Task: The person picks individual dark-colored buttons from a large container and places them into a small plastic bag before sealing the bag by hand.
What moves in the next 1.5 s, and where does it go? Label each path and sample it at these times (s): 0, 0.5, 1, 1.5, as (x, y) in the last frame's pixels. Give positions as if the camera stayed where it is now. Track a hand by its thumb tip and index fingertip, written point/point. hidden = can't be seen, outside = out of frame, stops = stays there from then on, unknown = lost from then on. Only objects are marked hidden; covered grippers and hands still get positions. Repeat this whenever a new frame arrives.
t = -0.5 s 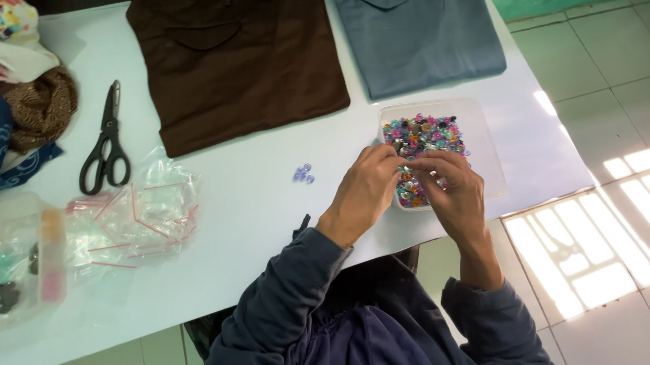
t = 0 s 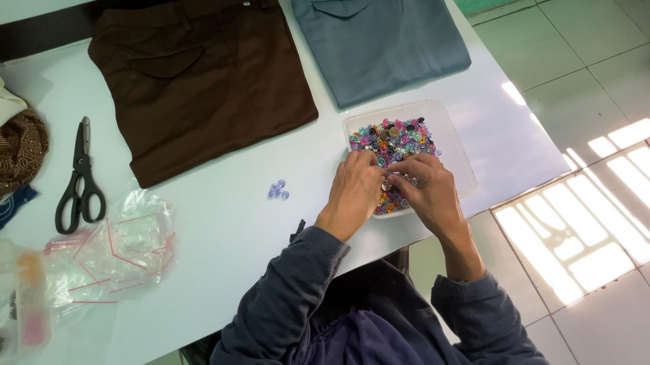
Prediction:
small translucent lavender button: hidden (389, 171) (382, 176) (297, 180)
left hand: (378, 180)/(381, 180) (393, 176)/(391, 179) (379, 180)/(386, 177) (293, 184)/(296, 176)
right hand: (389, 176)/(391, 168) (390, 178)/(391, 167) (385, 179)/(385, 169) (300, 185)/(301, 176)

